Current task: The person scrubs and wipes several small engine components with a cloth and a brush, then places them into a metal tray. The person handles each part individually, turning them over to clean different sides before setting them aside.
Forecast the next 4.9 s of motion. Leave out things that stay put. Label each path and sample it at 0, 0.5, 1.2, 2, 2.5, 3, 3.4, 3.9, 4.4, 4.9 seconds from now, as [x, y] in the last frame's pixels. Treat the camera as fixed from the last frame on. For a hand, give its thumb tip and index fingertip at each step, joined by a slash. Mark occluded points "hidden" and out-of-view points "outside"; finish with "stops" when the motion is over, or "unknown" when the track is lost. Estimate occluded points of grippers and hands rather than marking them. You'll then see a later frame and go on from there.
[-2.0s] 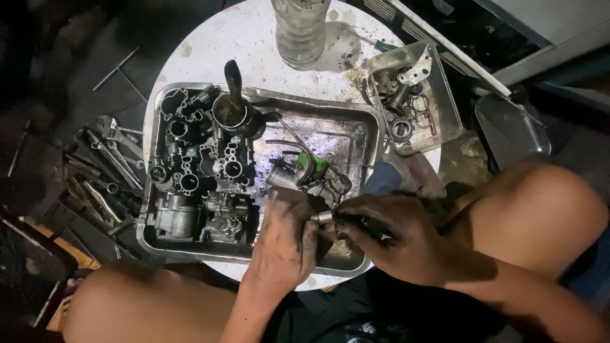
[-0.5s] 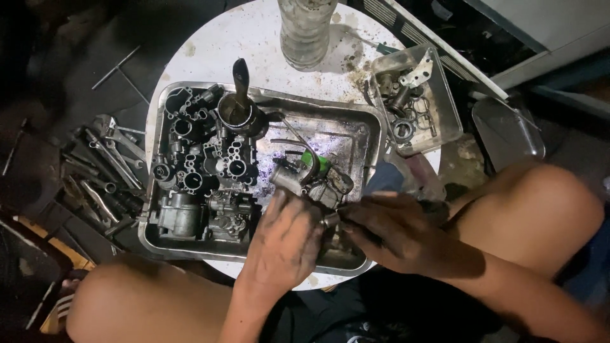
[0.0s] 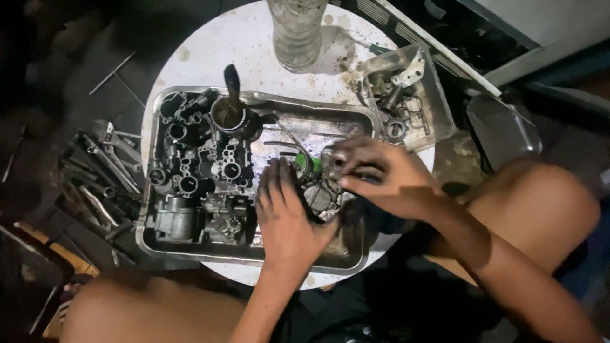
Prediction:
carburetor with green intake: [310, 186] [307, 182] [294, 192] [284, 194] [290, 191] [292, 190] [299, 192] [299, 193] [309, 192] [318, 179]
long screwdriver with worn handle: [300, 149] [300, 149] [300, 149] [300, 149] [300, 149] [300, 149] [300, 149] [300, 149] [332, 151] [370, 141]
left hand: [340, 219]/[282, 163] [338, 220]/[277, 169] [305, 217]/[289, 177] [314, 216]/[284, 176] [309, 210]/[285, 177] [302, 205]/[278, 171] [305, 204]/[278, 158] [304, 204]/[282, 161] [326, 210]/[296, 165] [341, 206]/[323, 165]
right hand: [341, 178]/[344, 172] [332, 179]/[320, 148] [316, 196]/[297, 171] [319, 204]/[295, 183] [317, 205]/[299, 173] [323, 203]/[311, 194] [325, 214]/[325, 182] [326, 211]/[320, 178] [351, 175]/[356, 153] [374, 148]/[392, 128]

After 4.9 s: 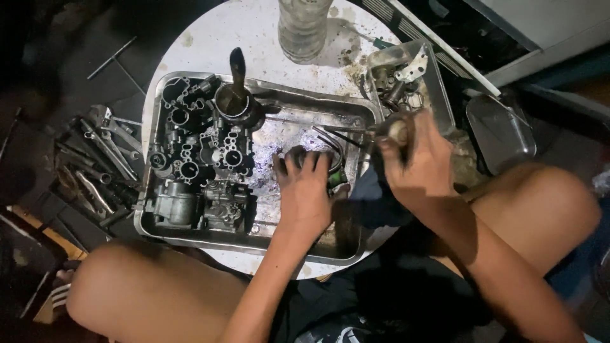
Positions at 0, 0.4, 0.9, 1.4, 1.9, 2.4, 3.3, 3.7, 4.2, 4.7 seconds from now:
carburetor with green intake: [319, 171] [323, 176] [324, 180] [327, 180] [326, 177] [326, 180] [320, 179] [320, 179] [321, 180] [320, 184]
long screwdriver with worn handle: [374, 134] [373, 129] [378, 133] [386, 139] [417, 153] [434, 158] [445, 159] [447, 158] [422, 162] [385, 123]
left hand: [341, 198]/[325, 158] [340, 199]/[323, 164] [344, 197]/[331, 169] [345, 203]/[332, 167] [341, 197]/[333, 164] [348, 201]/[330, 156] [340, 190]/[323, 167] [338, 190]/[323, 167] [342, 192]/[328, 169] [340, 193]/[329, 176]
right hand: [378, 141]/[395, 122] [368, 137]/[386, 106] [374, 146]/[382, 116] [384, 145]/[395, 116] [429, 161]/[449, 124] [451, 164]/[476, 126] [460, 179]/[497, 144] [461, 170]/[479, 125] [435, 172]/[449, 131] [391, 114]/[401, 88]

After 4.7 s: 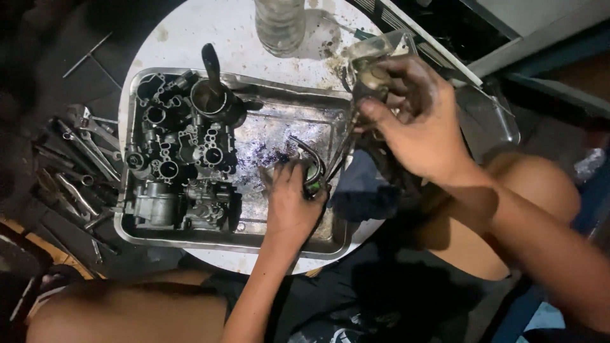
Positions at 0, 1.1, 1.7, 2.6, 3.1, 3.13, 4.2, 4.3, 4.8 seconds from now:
long screwdriver with worn handle: [357, 114] [350, 107] [367, 98] [355, 104] [347, 110] [347, 109] [357, 148] [358, 146] [370, 164]
left hand: [321, 187]/[310, 170] [325, 191]/[305, 169] [312, 201]/[302, 180] [324, 195]/[299, 170] [323, 194]/[303, 176] [323, 194]/[305, 175] [329, 200]/[312, 171] stops
right hand: [362, 105]/[371, 78] [358, 102]/[363, 65] [372, 73]/[376, 62] [363, 101]/[367, 65] [353, 104]/[343, 72] [350, 105]/[343, 73] [351, 164]/[345, 127] [361, 166]/[370, 110] [346, 180]/[371, 150]

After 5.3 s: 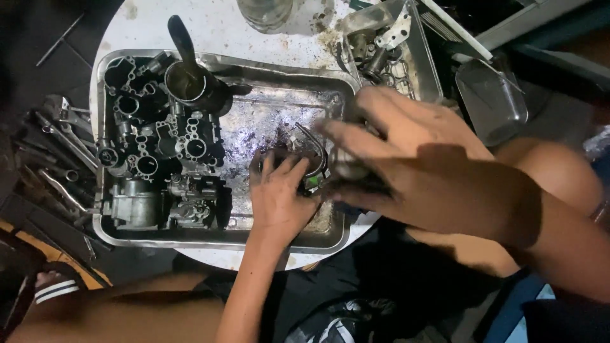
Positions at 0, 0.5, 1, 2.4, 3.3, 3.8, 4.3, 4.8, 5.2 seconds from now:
long screwdriver with worn handle: [347, 169] [334, 154] hidden [350, 142] [335, 173] hidden hidden hidden hidden
left hand: [333, 191]/[310, 162] [331, 189]/[313, 163] [325, 191]/[313, 161] [321, 192]/[312, 162] [324, 190]/[311, 162] [316, 191]/[311, 161] [322, 189]/[312, 160] [323, 192]/[311, 164] [325, 194]/[316, 154]
right hand: [330, 189]/[316, 120] [329, 191]/[313, 112] [346, 210]/[307, 143] [353, 169]/[348, 103] [339, 195]/[341, 156] [327, 199]/[326, 135] [375, 192]/[324, 171] [326, 185]/[334, 106] [374, 179]/[336, 164]

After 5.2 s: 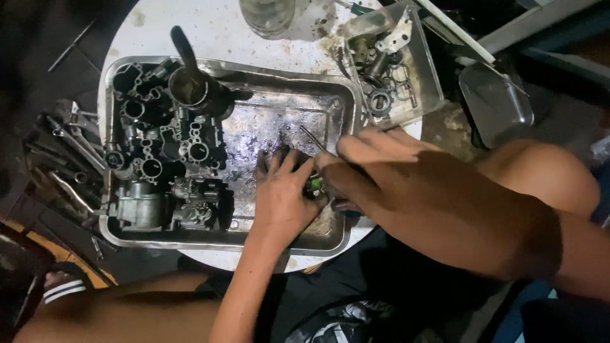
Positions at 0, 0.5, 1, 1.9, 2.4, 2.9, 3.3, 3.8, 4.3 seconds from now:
left hand: [326, 198]/[317, 159] [327, 201]/[314, 160] [327, 199]/[314, 163] [330, 201]/[315, 158] [324, 202]/[319, 169] [323, 204]/[321, 165] [325, 205]/[320, 168] [328, 202]/[320, 177] [328, 205]/[324, 167]
right hand: [372, 183]/[334, 168] [401, 197]/[362, 182] [345, 160]/[369, 136] [367, 192]/[325, 156] [358, 182]/[324, 144] [340, 191]/[371, 163] [342, 205]/[336, 137] [351, 185]/[322, 144] [354, 182]/[390, 141]

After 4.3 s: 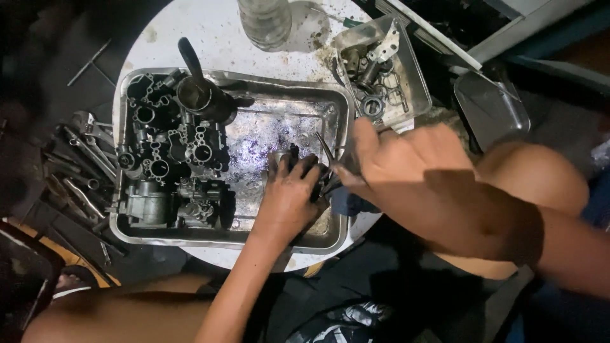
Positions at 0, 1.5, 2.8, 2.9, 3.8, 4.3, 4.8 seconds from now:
long screwdriver with worn handle: [337, 182] hidden [342, 179] [341, 177] hidden hidden [388, 83]
left hand: [323, 204]/[318, 168] [324, 205]/[321, 169] [322, 205]/[318, 166] [322, 206]/[319, 168] [324, 203]/[317, 164] [322, 202]/[319, 167] [310, 210]/[278, 161]
right hand: [341, 176]/[373, 137] [324, 179]/[356, 146] [331, 153]/[382, 145] [347, 181]/[349, 117] [331, 169]/[368, 139] [344, 182]/[362, 161] [400, 78]/[395, 63]

